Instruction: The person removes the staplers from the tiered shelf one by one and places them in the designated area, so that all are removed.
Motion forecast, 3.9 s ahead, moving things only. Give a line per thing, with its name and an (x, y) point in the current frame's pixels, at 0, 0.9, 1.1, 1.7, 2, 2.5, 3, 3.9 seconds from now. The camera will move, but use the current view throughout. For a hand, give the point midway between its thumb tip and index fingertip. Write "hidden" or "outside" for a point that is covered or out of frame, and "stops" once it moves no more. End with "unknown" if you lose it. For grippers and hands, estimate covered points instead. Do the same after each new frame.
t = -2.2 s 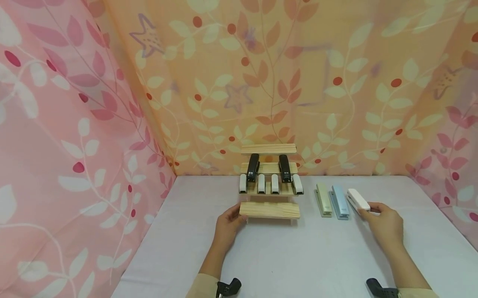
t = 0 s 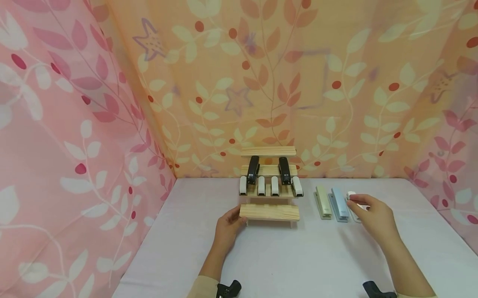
black stapler: (285, 171) (285, 171) (285, 171) (285, 171) (285, 171) (285, 170) (286, 170) (308, 172)
right hand: (349, 199) (308, 182) (301, 181) (290, 178) (287, 178) (283, 178) (287, 177) (317, 178)

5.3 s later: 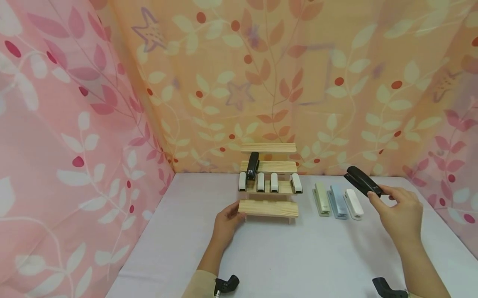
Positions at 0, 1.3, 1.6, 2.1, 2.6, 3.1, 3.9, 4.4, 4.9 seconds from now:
black stapler: (364, 182) (377, 199) (376, 202) (373, 204) (371, 205) stops
right hand: (376, 190) (386, 205) (384, 208) (381, 211) (378, 218) (377, 219) (378, 207) (353, 193) (312, 184)

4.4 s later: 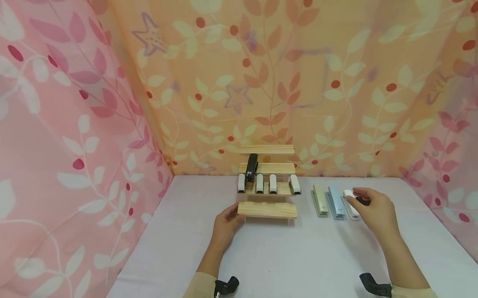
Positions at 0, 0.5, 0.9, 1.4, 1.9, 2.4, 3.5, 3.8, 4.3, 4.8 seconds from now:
black stapler: (252, 167) (252, 167) (252, 167) (252, 167) (252, 167) (252, 167) (251, 166) (252, 167) (256, 164) (264, 162)
right hand: (350, 194) (310, 185) (287, 181) (268, 178) (255, 176) (252, 173) (249, 172) (250, 173) (257, 168) (268, 167)

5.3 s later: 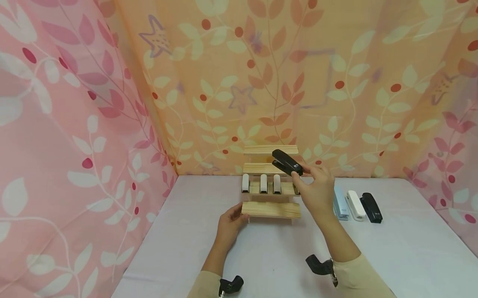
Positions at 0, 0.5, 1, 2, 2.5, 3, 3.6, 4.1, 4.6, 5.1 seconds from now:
black stapler: (288, 163) (312, 167) (342, 174) (386, 186) (396, 193) (395, 201) (395, 204) (393, 206) stops
right hand: (296, 170) (323, 175) (355, 185) (399, 195) (408, 200) (407, 207) (405, 210) (404, 214) (402, 218) (400, 221)

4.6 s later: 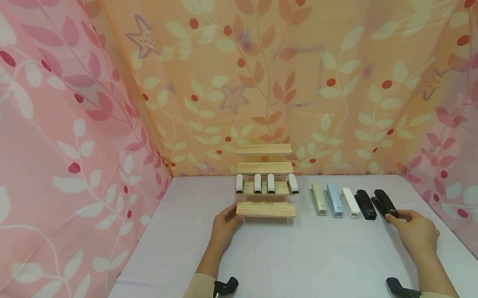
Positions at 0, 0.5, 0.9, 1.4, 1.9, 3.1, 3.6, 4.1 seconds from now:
right hand: (396, 215) (394, 217) (393, 218) (393, 205) (353, 192) (295, 190) stops

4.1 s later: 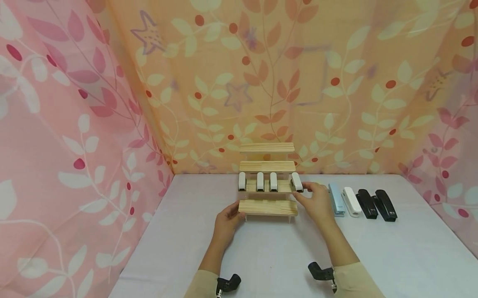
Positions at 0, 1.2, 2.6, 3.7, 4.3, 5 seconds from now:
small white stapler: (297, 182) (336, 200) (330, 218) (328, 222) stops
right hand: (298, 189) (338, 209) (332, 226) (330, 232) (330, 233) (326, 207)

